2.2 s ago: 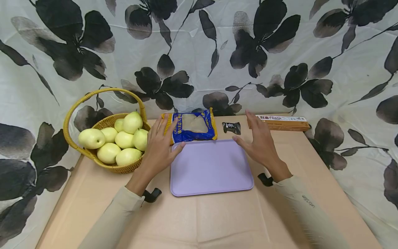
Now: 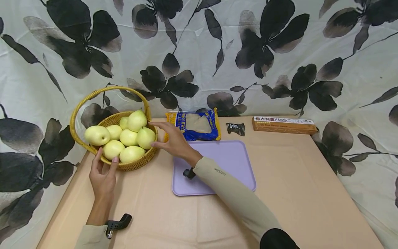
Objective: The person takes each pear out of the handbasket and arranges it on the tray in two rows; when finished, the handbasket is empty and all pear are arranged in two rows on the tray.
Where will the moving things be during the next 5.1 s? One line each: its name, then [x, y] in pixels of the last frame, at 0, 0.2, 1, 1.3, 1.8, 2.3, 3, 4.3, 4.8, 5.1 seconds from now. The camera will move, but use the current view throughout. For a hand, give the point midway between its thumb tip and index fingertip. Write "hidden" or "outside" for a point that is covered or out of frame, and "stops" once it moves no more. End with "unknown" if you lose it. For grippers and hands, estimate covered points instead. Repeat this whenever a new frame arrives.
pale yellow-green pear: [146, 138] [146, 138] [144, 138] [146, 134] [163, 132] [178, 145] [180, 146] stops
right hand: [147, 134] [141, 135] [137, 137] [140, 132] [161, 128] [176, 141] [181, 143] [137, 125] [128, 121] [128, 121]

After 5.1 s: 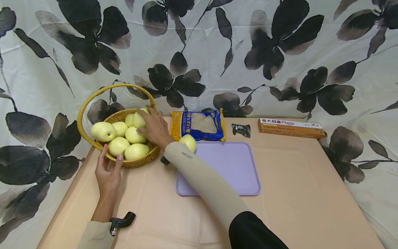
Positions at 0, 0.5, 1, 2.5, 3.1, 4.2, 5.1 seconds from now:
pale yellow-green pear: [141, 119] [140, 119] [141, 120] [186, 135] [205, 148] hidden [205, 144]
right hand: [134, 118] [135, 118] [133, 119] [183, 134] [203, 146] [176, 135] [128, 149]

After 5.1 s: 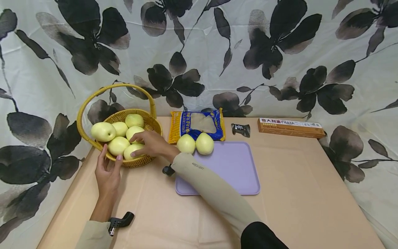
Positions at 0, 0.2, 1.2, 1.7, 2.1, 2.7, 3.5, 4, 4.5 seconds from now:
pale yellow-green pear: [134, 151] [134, 151] [142, 140] [165, 137] [191, 136] [221, 142] [223, 147] stops
right hand: [127, 149] [126, 151] [134, 138] [160, 135] [186, 135] [218, 141] [224, 147] stops

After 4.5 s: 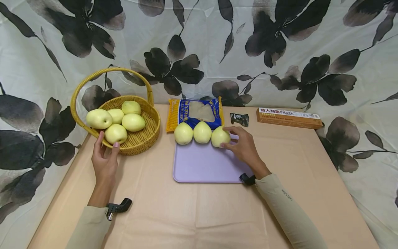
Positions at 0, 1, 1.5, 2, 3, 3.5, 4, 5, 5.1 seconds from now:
pale yellow-green pear: [133, 122] [133, 122] [133, 122] [135, 122] [132, 124] [134, 124] [144, 124] [209, 129] [216, 130]
right hand: [221, 137] [181, 124] [150, 122] [133, 120] [126, 124] [128, 123] [139, 123] [207, 128] [215, 129]

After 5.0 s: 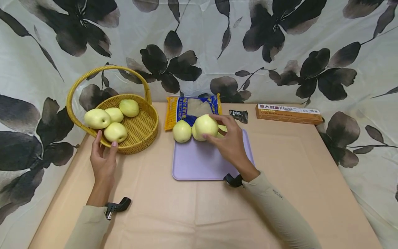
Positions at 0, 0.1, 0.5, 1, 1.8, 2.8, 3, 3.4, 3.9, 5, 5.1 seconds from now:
pale yellow-green pear: [206, 127] [213, 128] [239, 132] [241, 135] [240, 131] stops
right hand: [205, 125] [212, 126] [239, 130] [242, 132] [241, 127] [170, 122] [152, 123] [127, 125] [109, 123] [110, 130] [111, 131]

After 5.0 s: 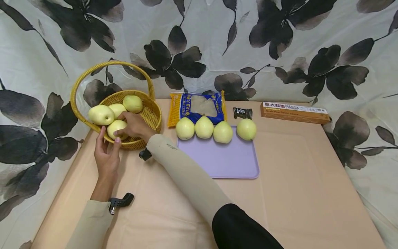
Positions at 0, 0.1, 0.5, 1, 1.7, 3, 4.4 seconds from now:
pale yellow-green pear: [117, 129] [118, 130] [127, 130] [133, 127] [151, 127] [185, 152] [186, 150]
right hand: [113, 127] [114, 127] [123, 130] [128, 125] [149, 127] [184, 151] [140, 132]

